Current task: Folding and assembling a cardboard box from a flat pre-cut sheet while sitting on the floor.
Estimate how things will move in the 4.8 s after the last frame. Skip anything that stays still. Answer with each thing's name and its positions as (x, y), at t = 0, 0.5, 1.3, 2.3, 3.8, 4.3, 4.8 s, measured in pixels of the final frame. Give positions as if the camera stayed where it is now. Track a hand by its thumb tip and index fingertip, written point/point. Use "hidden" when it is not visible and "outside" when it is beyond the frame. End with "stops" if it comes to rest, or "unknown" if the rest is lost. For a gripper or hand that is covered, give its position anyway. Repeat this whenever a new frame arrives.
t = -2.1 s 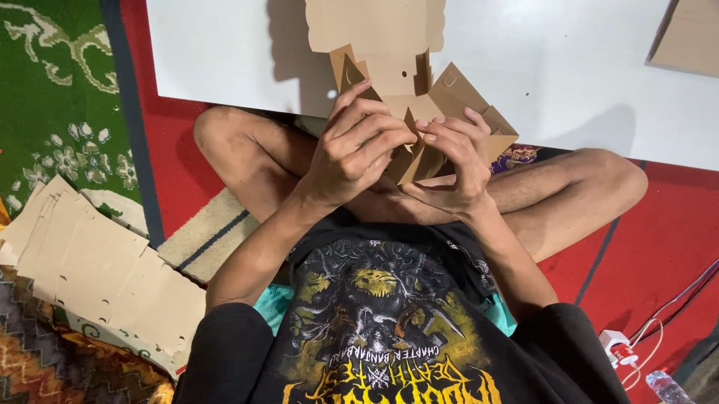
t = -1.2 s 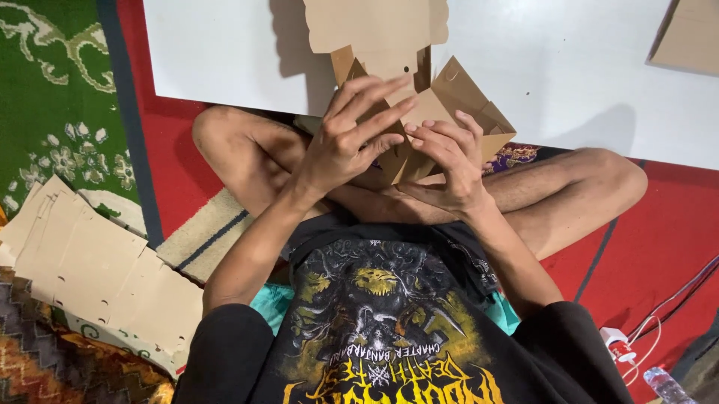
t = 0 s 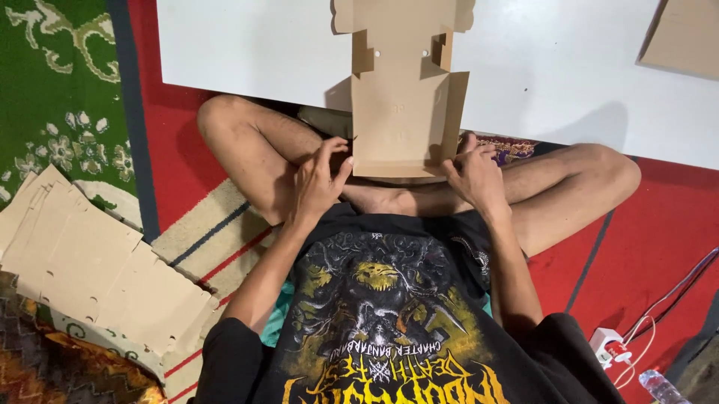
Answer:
left hand: (351, 160)/(346, 146) (347, 156)/(333, 169) (348, 155)/(337, 170) (350, 156)/(338, 173) (358, 91)/(346, 84) (347, 95)/(346, 96) (351, 96)/(353, 98)
right hand: (448, 163)/(459, 172) (435, 160)/(444, 171) (434, 161)/(449, 173) (436, 164)/(451, 169) (376, 37)/(380, 44) (370, 91)/(376, 74) (362, 110)/(364, 97)

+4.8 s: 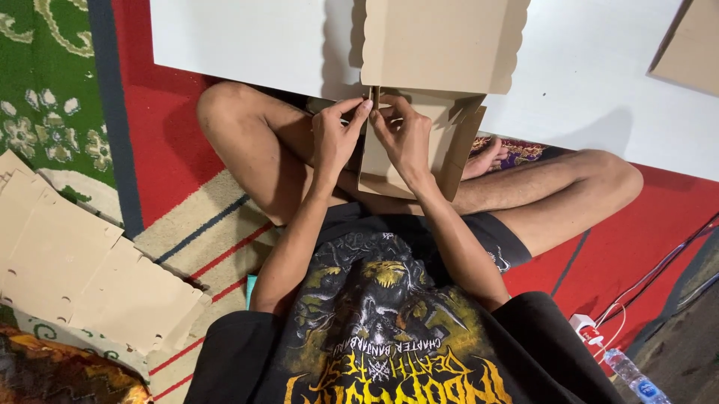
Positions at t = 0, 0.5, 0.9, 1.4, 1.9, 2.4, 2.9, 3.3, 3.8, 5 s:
left hand: (370, 101)/(368, 102) (360, 99)/(367, 102) (365, 99)/(370, 106) (364, 101)/(368, 106) (367, 99)/(360, 99) (363, 100)/(368, 98) (366, 110)/(368, 93) (366, 114)/(370, 94) (352, 114)/(350, 75) (341, 124)/(338, 86)
right hand: (377, 115)/(379, 101) (377, 111)/(377, 97) (378, 113)/(377, 94) (385, 104)/(374, 101) (373, 104)/(375, 98) (381, 99)/(377, 103) (377, 108)/(373, 97) (400, 104)/(370, 98) (408, 126)/(373, 97) (409, 121)/(379, 81)

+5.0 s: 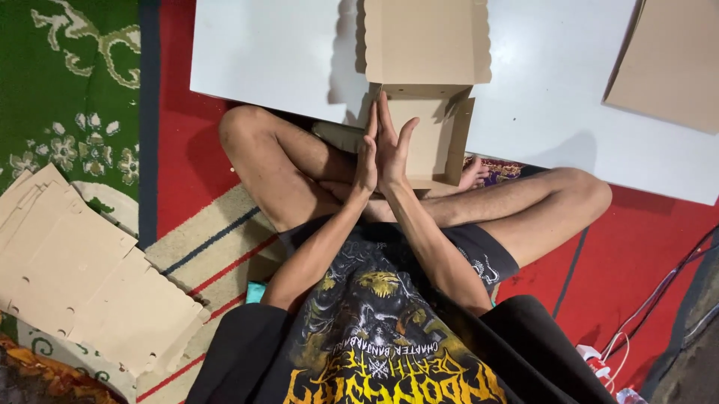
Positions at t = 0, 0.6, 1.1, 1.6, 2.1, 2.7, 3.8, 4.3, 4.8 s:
brown cardboard box with scalloped lid: (424, 90) (428, 78) (424, 83) (423, 82) (437, 75) (428, 78) (414, 85) (411, 86) (396, 95)
left hand: (354, 122)/(352, 95) (383, 108)/(379, 85) (373, 125)/(366, 106) (369, 114)/(360, 96) (448, 96)/(443, 83) (471, 92)/(465, 92) (446, 99)/(446, 104) (452, 103)/(448, 105) (442, 113)/(430, 107)
right hand: (411, 121)/(385, 93) (439, 102)/(392, 76) (466, 81)/(484, 86) (469, 88)/(476, 91) (479, 90)/(482, 93) (466, 109)/(471, 106) (456, 113)/(454, 114) (450, 114)/(447, 116) (444, 116)/(437, 119)

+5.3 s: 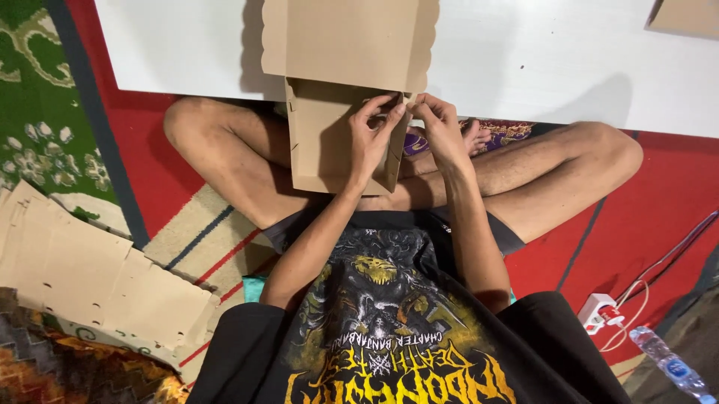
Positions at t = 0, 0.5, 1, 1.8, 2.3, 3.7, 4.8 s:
brown cardboard box with scalloped lid: (348, 88) (344, 91) (342, 91) (341, 88) (353, 63) outside outside
left hand: (403, 108)/(395, 97) (394, 109)/(392, 97) (397, 105)/(390, 90) (381, 113)/(389, 89) (413, 108)/(414, 72) outside (399, 30)/outside
right hand: (410, 104)/(405, 109) (405, 104)/(409, 105) (412, 100)/(404, 104) (417, 116)/(414, 91) (419, 107)/(466, 111) outside (499, 54)/outside

